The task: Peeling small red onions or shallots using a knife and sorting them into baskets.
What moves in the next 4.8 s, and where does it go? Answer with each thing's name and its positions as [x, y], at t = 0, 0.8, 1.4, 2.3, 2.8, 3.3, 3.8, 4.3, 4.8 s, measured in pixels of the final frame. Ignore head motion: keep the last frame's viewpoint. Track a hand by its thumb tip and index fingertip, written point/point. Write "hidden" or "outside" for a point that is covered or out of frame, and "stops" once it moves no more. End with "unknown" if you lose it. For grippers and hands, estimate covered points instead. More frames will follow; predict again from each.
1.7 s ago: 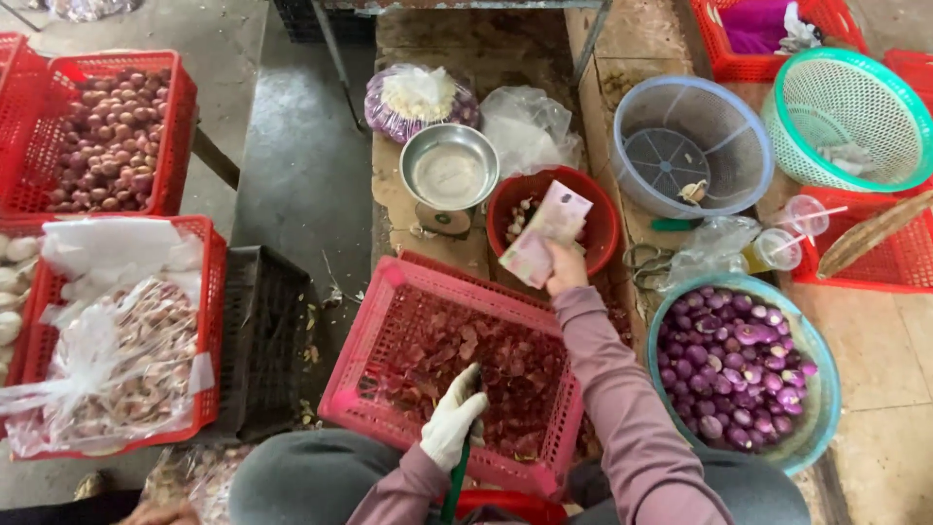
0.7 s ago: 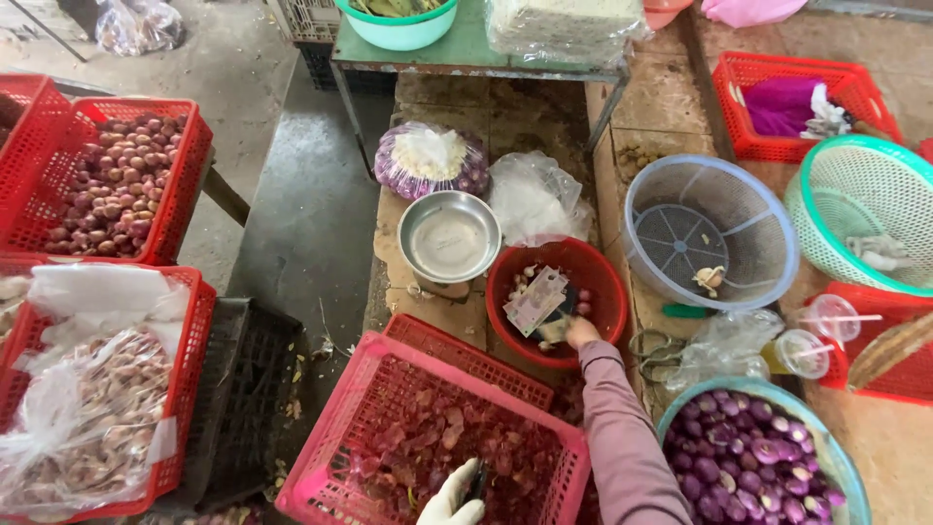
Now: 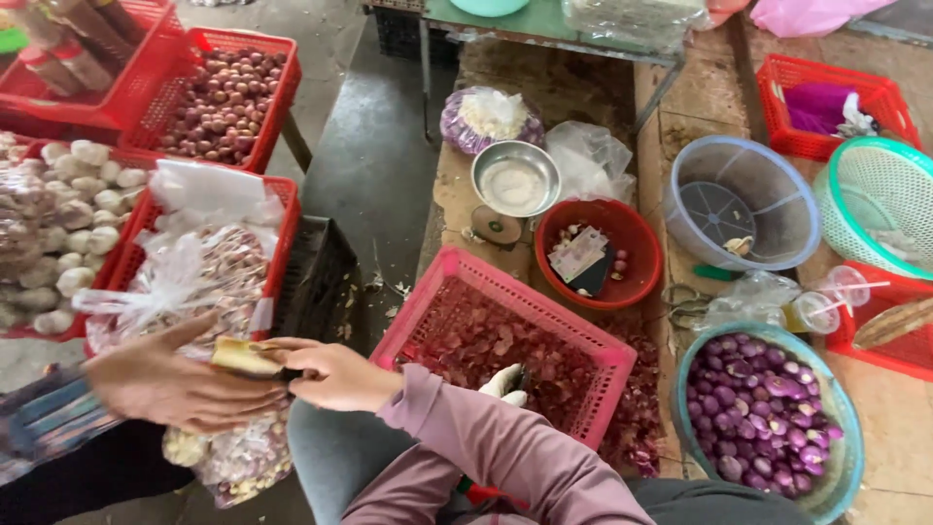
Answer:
green-handled knife: [513, 385] [471, 395] [478, 413] [473, 410] [473, 410] [477, 418] [476, 411] [472, 416] [476, 424]
small shallot: hidden [496, 323] [509, 351] stops
left hand: [221, 318]/[269, 380] [475, 345]/[461, 307] [503, 383]/[509, 330] [495, 368]/[503, 330] [494, 365]/[501, 329] [507, 381]/[510, 334] [494, 361]/[499, 327] [497, 365]/[502, 330] [506, 380]/[511, 334]
right hand: [295, 385]/[265, 358] [498, 328]/[497, 311] [525, 347]/[521, 340] stops

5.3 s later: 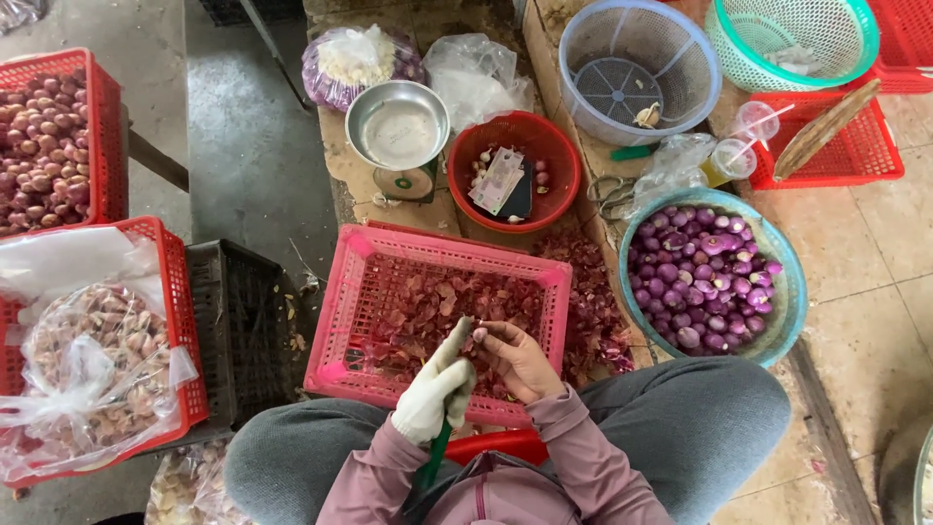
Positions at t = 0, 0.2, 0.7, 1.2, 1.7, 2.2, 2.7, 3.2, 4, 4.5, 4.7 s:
green-handled knife: [445, 420] [443, 423] [441, 417] [441, 415] [440, 415] [442, 413] [442, 421] [450, 417] [440, 412] [436, 406] [437, 401]
left hand: [464, 366]/[465, 320] [459, 367]/[473, 327] [456, 358]/[457, 318] [456, 360]/[457, 320] [455, 358]/[460, 320] [455, 363]/[453, 316] [459, 373]/[470, 325] [470, 377]/[475, 329] [451, 359]/[449, 321] [445, 355]/[423, 320] [443, 352]/[430, 316]
right hand: [491, 339]/[483, 324] [493, 339]/[484, 325] [492, 337]/[479, 319] [490, 337]/[479, 321] [490, 338]/[480, 319] [494, 338]/[482, 319] [494, 336]/[482, 319] [492, 338]/[490, 328] [589, 302]/[583, 293] [511, 372]/[514, 377] [510, 381]/[516, 382]

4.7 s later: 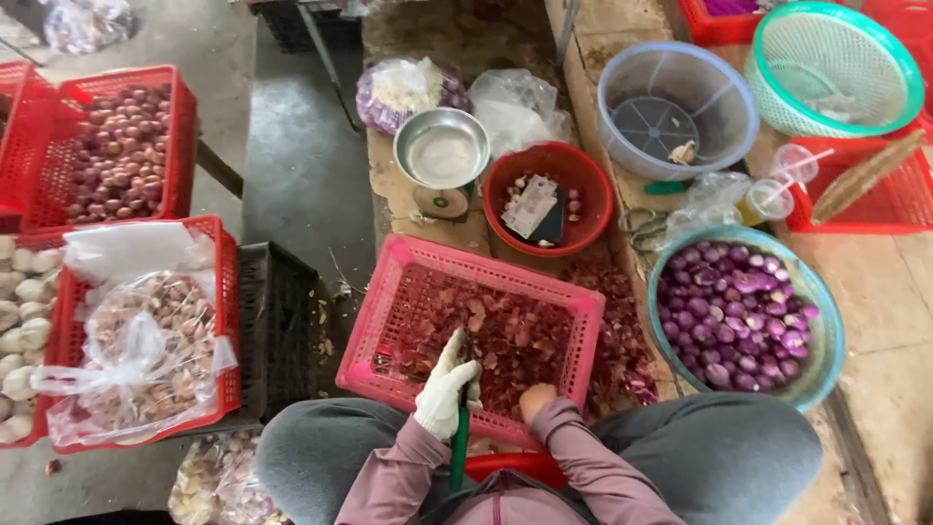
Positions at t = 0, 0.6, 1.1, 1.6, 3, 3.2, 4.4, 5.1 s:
green-handled knife: [462, 416] [461, 410] [476, 428] [486, 418] [492, 402] [488, 391] [471, 424] [468, 423]
round shallot: hidden [523, 382] [520, 356] [517, 354] [516, 354] [514, 355] [505, 368] [516, 359]
left hand: [471, 367]/[460, 331] [468, 364]/[460, 320] [504, 397]/[509, 343] [508, 386]/[505, 350] [507, 397]/[514, 347] [503, 385]/[503, 343] [475, 363]/[475, 353] [490, 373]/[488, 338]
right hand: [531, 406]/[537, 407] [529, 393]/[515, 376] [525, 365]/[517, 337] [522, 359]/[516, 349] [529, 352]/[517, 334] [529, 350]/[516, 336] [504, 383]/[497, 345] [527, 372]/[515, 344]

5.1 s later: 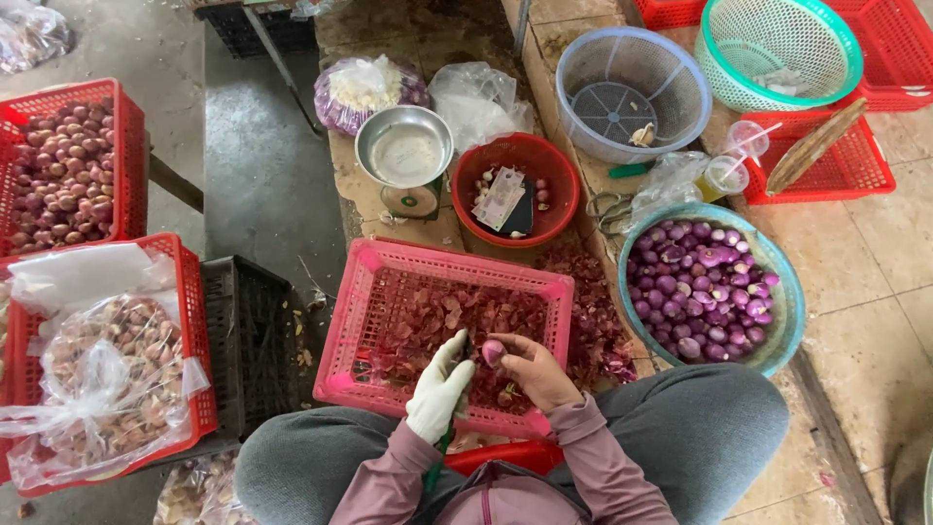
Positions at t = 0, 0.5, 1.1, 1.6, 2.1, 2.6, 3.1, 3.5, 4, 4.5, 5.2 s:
green-handled knife: [448, 420] [451, 425] [446, 427] [450, 425] [453, 435] [446, 428] [457, 436] stops
round shallot: hidden hidden hidden hidden hidden hidden hidden [497, 345] [493, 357] [486, 363] [493, 353]
left hand: [467, 367]/[463, 332] [475, 384]/[478, 340] [467, 375]/[460, 327] [461, 371]/[463, 332] [480, 385]/[470, 328] [460, 365]/[461, 334] [475, 375]/[491, 348] [465, 372]/[489, 355] [477, 390]/[488, 344] [475, 376]/[484, 360] [477, 388]/[486, 347]
right hand: [505, 364]/[491, 337] [499, 361]/[489, 336] [505, 358]/[493, 328] [500, 357]/[493, 340] [495, 357]/[492, 333] [510, 349]/[495, 328] [514, 363]/[508, 311] [505, 345]/[499, 327] [505, 360]/[493, 345] [489, 373]/[480, 356] [502, 359]/[490, 345]

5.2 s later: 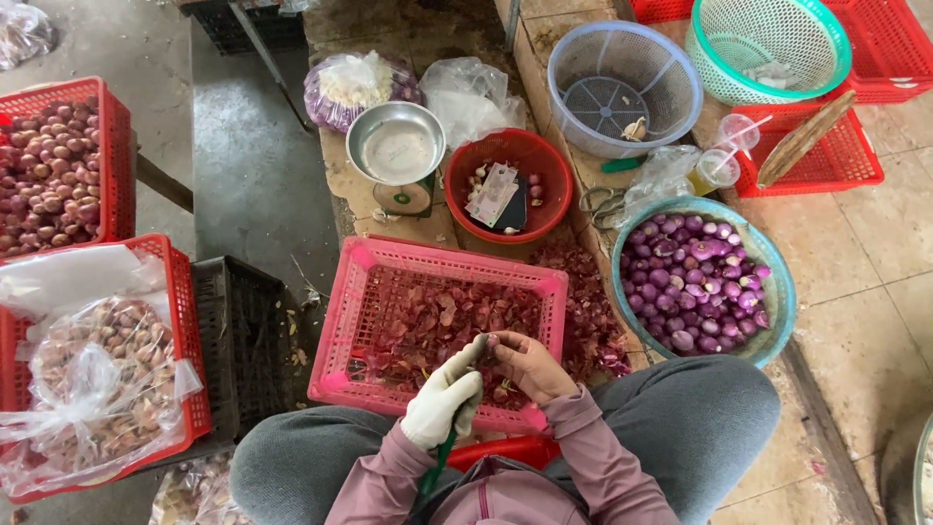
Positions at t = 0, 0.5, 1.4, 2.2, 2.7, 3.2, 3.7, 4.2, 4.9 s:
left hand: [474, 380]/[482, 338] [458, 362]/[460, 326] [476, 378]/[474, 330] [460, 358]/[463, 324] [459, 353]/[468, 329] [466, 369]/[473, 329] [464, 368]/[461, 325] [453, 359]/[450, 324] [472, 381]/[470, 325]

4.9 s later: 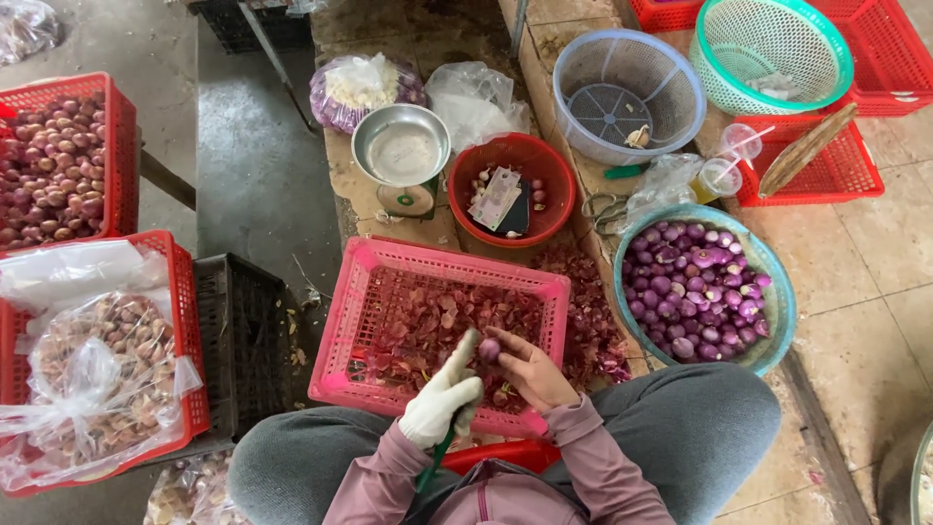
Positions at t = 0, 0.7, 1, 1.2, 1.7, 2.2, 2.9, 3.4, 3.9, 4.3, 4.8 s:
green-handled knife: [452, 421] [444, 420] [441, 418] [443, 419] [458, 421] [456, 423] [463, 407] [462, 406] [447, 414] [448, 416] [463, 396]
left hand: [474, 387]/[473, 331] [456, 359]/[454, 330] [450, 360]/[450, 332] [455, 361]/[452, 333] [481, 386]/[482, 341] [482, 379]/[480, 346] [477, 359]/[475, 344] [481, 359]/[477, 344] [452, 351]/[449, 335] [473, 375]/[473, 338] [482, 380]/[481, 337]
right hand: [500, 358]/[488, 330] [510, 350]/[504, 343] [500, 394]/[495, 395] [487, 386]/[489, 379] [498, 351]/[495, 337] [491, 350]/[490, 334] [480, 355]/[483, 338] [484, 352]/[485, 336] [483, 354]/[476, 338] [493, 352]/[482, 341] [500, 347]/[495, 334]

